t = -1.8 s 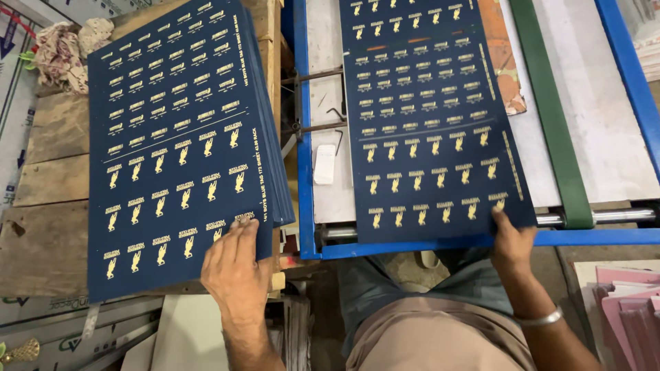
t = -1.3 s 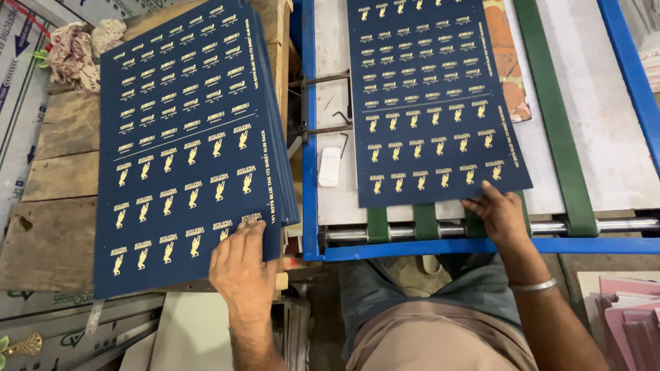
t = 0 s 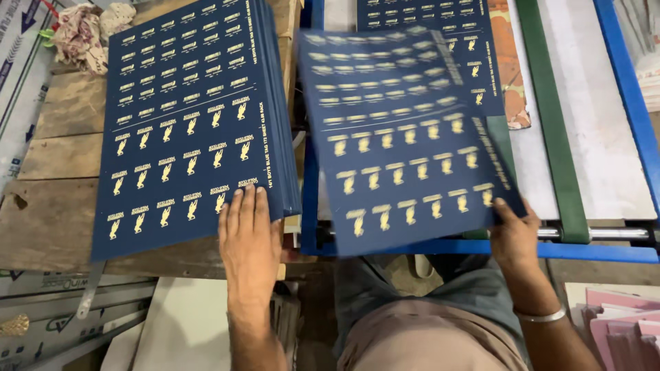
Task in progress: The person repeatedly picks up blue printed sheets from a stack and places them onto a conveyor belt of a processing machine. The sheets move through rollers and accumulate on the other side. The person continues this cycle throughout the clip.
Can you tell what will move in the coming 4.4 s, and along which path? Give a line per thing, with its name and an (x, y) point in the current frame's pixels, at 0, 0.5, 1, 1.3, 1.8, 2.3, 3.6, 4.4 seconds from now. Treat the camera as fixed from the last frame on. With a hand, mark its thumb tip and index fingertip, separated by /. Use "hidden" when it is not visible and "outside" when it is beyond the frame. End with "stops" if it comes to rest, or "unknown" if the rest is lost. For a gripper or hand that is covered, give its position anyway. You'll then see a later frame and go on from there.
blue sheet with gold print: (404, 129) (445, 152) (440, 142) (440, 126) (459, 72) stops
blue sheet with gold print: (188, 115) (188, 115) (188, 115) (188, 115) (203, 113) (313, 152) (449, 177) (434, 129)
left hand: (279, 218)/(260, 189) (277, 222)/(266, 193) (273, 224)/(262, 199) (274, 224)/(263, 200) (254, 238)/(253, 202) (379, 266)/(371, 223) (260, 223)/(256, 192) (256, 235)/(257, 204)
right hand: (498, 199)/(500, 192) (528, 248)/(530, 239) (516, 241)/(518, 233) (509, 210)/(512, 207) (490, 222)/(480, 215) (380, 252)/(368, 229) (521, 281)/(519, 275) (502, 211)/(508, 216)

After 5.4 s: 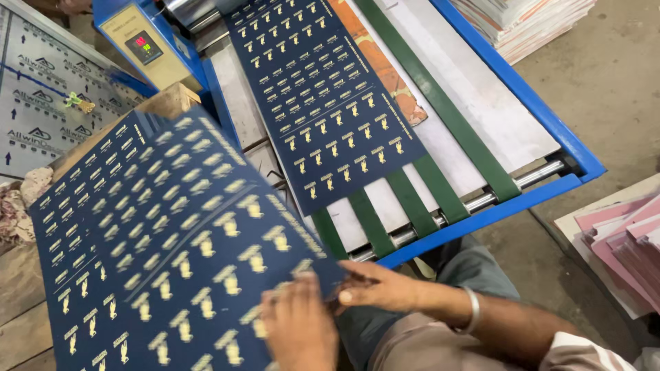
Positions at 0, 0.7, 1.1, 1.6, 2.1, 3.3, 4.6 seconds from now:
blue sheet with gold print: (201, 253) (350, 170) (367, 182) (352, 190) (349, 163) (272, 54) (272, 54)
blue sheet with gold print: (72, 242) (72, 242) (72, 242) (72, 242) (72, 242) (93, 270) (379, 190)
left hand: (321, 307)/(306, 274) (226, 311)/(196, 297) (226, 326)/(206, 308) (225, 323)/(209, 305) (226, 325)/(212, 304) (197, 326)/(184, 309) (271, 312)/(241, 295)
right hand: (344, 289)/(324, 273) (439, 195)/(438, 182) (468, 227)/(466, 214) (462, 234)/(461, 222) (436, 196)/(442, 198) (403, 245)/(395, 241) (480, 226)/(479, 218)

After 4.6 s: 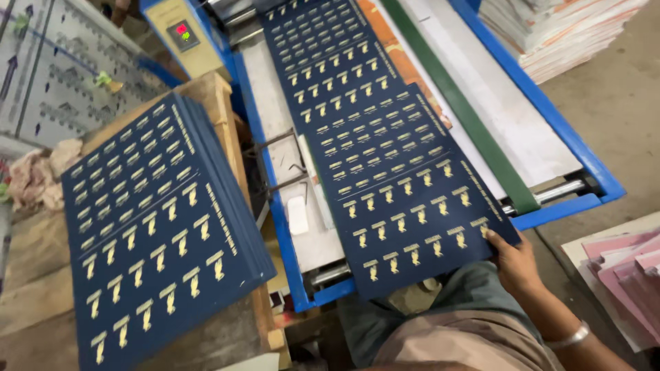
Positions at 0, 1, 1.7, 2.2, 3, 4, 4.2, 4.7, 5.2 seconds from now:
blue sheet with gold print: (400, 183) (365, 141) (377, 81) (377, 81) (377, 81) (377, 81) (377, 81) (377, 81) hidden
blue sheet with gold print: (150, 222) (150, 222) (144, 232) (282, 198) (401, 197) (358, 140) (353, 130) (316, 40) (316, 40)
blue sheet with gold print: hidden hidden hidden (143, 224) (143, 224) (143, 224) (143, 224) (145, 216) (263, 216)
left hand: (280, 295)/(253, 275) (317, 297)/(279, 273) (197, 303)/(185, 294) (344, 306)/(318, 274) (234, 302)/(215, 287) (242, 304)/(223, 286) (243, 307)/(224, 288) (228, 309)/(216, 289) (369, 291)/(344, 262)
right hand: (492, 234)/(491, 226) (443, 173)/(450, 169) (411, 212)/(403, 209) (388, 220)/(385, 216) (484, 256)/(481, 254) (433, 190)/(431, 192) (425, 177)/(423, 176) (418, 197)/(411, 197) (352, 261)/(341, 252)

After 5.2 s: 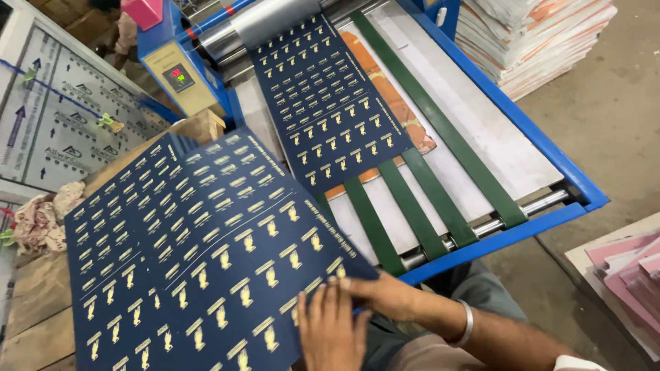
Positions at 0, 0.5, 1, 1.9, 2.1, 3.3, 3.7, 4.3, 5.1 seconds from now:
blue sheet with gold print: (253, 247) (376, 172) (379, 229) (353, 164) (347, 155) (298, 98) stops
blue sheet with gold print: (119, 263) (119, 263) (119, 263) (119, 263) (119, 263) (305, 208) (371, 189) (336, 200) (259, 99)
left hand: (365, 314)/(339, 287) (250, 320)/(211, 303) (238, 348)/(213, 328) (245, 335)/(225, 312) (244, 337)/(225, 314) (262, 320)/(224, 299) (244, 329)/(221, 309) (243, 329)/(225, 311) (240, 344)/(222, 315)
right hand: (346, 286)/(336, 277) (449, 210)/(449, 204) (468, 278)/(465, 274) (423, 194)/(426, 189) (415, 186)/(412, 187) (411, 220)/(410, 218) (464, 231)/(464, 222) (454, 240)/(454, 234) (439, 231)/(434, 228)

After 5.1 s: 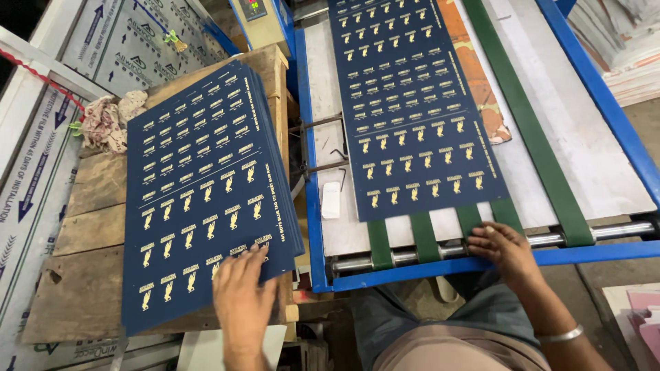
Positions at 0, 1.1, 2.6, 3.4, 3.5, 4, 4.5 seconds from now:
blue sheet with gold print: (198, 188) (326, 173) (417, 142) (382, 1) stops
blue sheet with gold print: hidden (188, 181) (188, 181) (190, 183) (196, 189) (321, 187) (441, 154)
left hand: (271, 280)/(261, 249) (363, 282)/(336, 246) (272, 261)/(262, 238) (244, 249)/(239, 234) (262, 251)/(258, 232) (352, 271)/(319, 235) (275, 237)/(259, 219)
right hand: (490, 229)/(484, 223) (430, 222)/(428, 214) (483, 206)/(494, 199) (459, 225)/(450, 218) (437, 231)/(427, 223) (459, 210)/(456, 207) (535, 211)/(544, 198)

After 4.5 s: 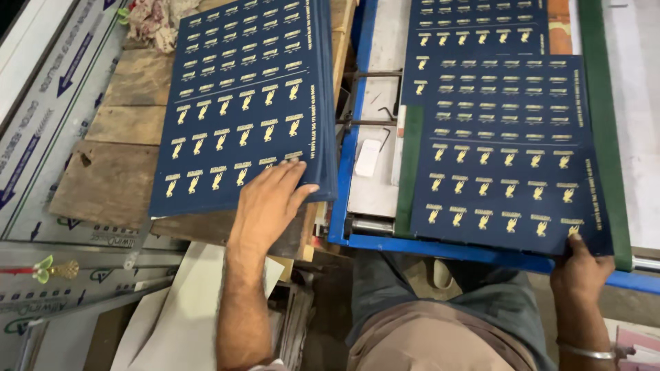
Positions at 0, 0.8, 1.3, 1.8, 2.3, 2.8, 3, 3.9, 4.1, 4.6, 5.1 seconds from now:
blue sheet with gold print: (507, 149) (485, 152) (482, 115) (530, 64) stops
blue sheet with gold print: (242, 95) (242, 95) (242, 95) (242, 95) (242, 95) (275, 127) (359, 152) (486, 160) (489, 140) (503, 107) (548, 44)
left hand: (313, 187)/(301, 164) (302, 193)/(300, 178) (302, 204)/(305, 180) (305, 209)/(302, 183) (306, 203)/(305, 174) (295, 199)/(289, 178) (408, 263)/(406, 225) (315, 220)/(312, 192) (317, 221)/(309, 192) (313, 226)/(315, 194) (309, 205)/(312, 180)
right hand: (575, 236)/(589, 226) (535, 252)/(539, 244) (525, 229)/(522, 227) (510, 242)/(508, 236) (516, 235)/(515, 229) (455, 236)/(444, 224) (412, 239)/(402, 238) (548, 262)/(553, 254) (543, 236)/(547, 230) (539, 211)/(536, 209) (480, 225)/(469, 215)

